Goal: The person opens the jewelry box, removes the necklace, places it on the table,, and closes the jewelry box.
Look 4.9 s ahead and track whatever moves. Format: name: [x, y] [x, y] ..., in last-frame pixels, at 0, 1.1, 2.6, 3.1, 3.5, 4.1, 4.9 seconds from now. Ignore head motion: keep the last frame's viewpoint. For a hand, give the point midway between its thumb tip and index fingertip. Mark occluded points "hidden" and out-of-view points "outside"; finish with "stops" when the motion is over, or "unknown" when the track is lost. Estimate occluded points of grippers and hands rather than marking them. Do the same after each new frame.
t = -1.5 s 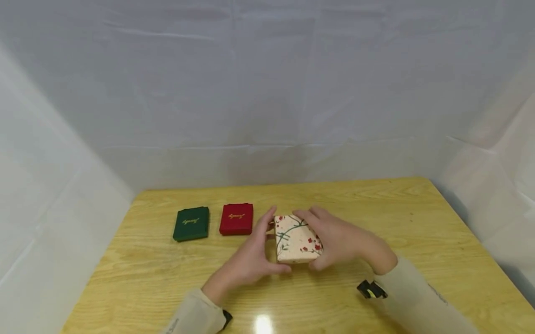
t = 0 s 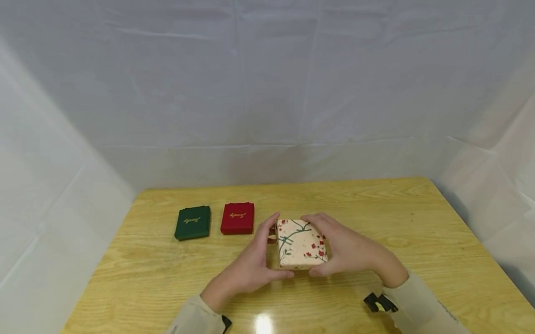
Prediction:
floral jewelry box lid: [302, 243] [302, 240] [300, 240] [303, 238] [314, 238] [332, 242] [369, 247]
cream jewelry box base: [297, 268] [296, 266] [295, 268] [289, 267] [290, 254] [289, 261] [289, 266]
black foam insert pad: hidden hidden hidden hidden [284, 254] [288, 260] [288, 265]
thin chain necklace: hidden hidden hidden hidden [283, 242] [288, 253] [288, 258]
left hand: [279, 239] [278, 238] [277, 239] [274, 241] [273, 245] [271, 253] [270, 261]
right hand: [297, 241] [297, 239] [295, 240] [298, 238] [309, 237] [325, 240] [361, 242]

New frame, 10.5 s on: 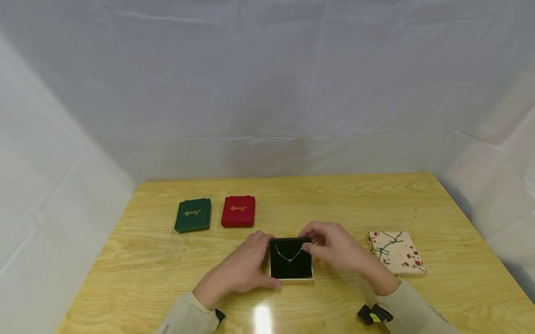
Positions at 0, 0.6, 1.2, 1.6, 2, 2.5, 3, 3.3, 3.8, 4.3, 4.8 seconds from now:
black foam insert pad: [291, 258] [291, 246] [292, 244] [291, 246] [291, 247] [290, 245] [289, 248] [289, 248] [291, 250] stops
thin chain necklace: [290, 259] [291, 248] [291, 245] [291, 246] [291, 246] [289, 244] [286, 243] [287, 245] [286, 240] [283, 235] [280, 229]
left hand: [271, 257] [272, 258] [270, 240] [273, 243] [275, 243] [274, 241] [273, 243] [275, 243] stops
right hand: [293, 241] [295, 229] [296, 226] [297, 226] [296, 225] [285, 242] [282, 246] [283, 247] [283, 239] [281, 230] [277, 220]

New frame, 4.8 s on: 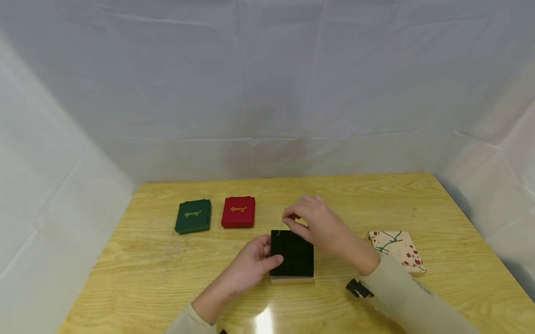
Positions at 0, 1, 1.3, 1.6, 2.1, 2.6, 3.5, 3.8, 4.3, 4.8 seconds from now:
thin chain necklace: [280, 229] [279, 224] [279, 224] [280, 224] [295, 224] [301, 224] [302, 221] [303, 221] [309, 219] [315, 215]
right hand: [277, 220] [273, 214] [275, 213] [278, 212] [284, 210] [293, 209] [295, 207] [296, 205] [302, 202] [310, 195]

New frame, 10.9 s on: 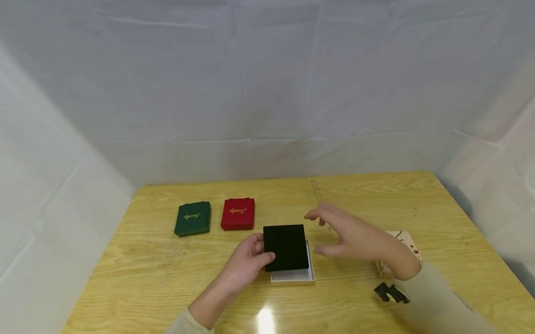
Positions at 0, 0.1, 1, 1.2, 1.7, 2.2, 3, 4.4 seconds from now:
black foam insert pad: [285, 248] [286, 248] [295, 249] [301, 249] [307, 254] [309, 257] [298, 261] [291, 262]
left hand: [267, 243] [269, 243] [269, 240] [266, 241] [271, 253] [271, 258] stops
right hand: [302, 230] [297, 237] [293, 247] [297, 248] [302, 252] [303, 255] [292, 258] [285, 261]

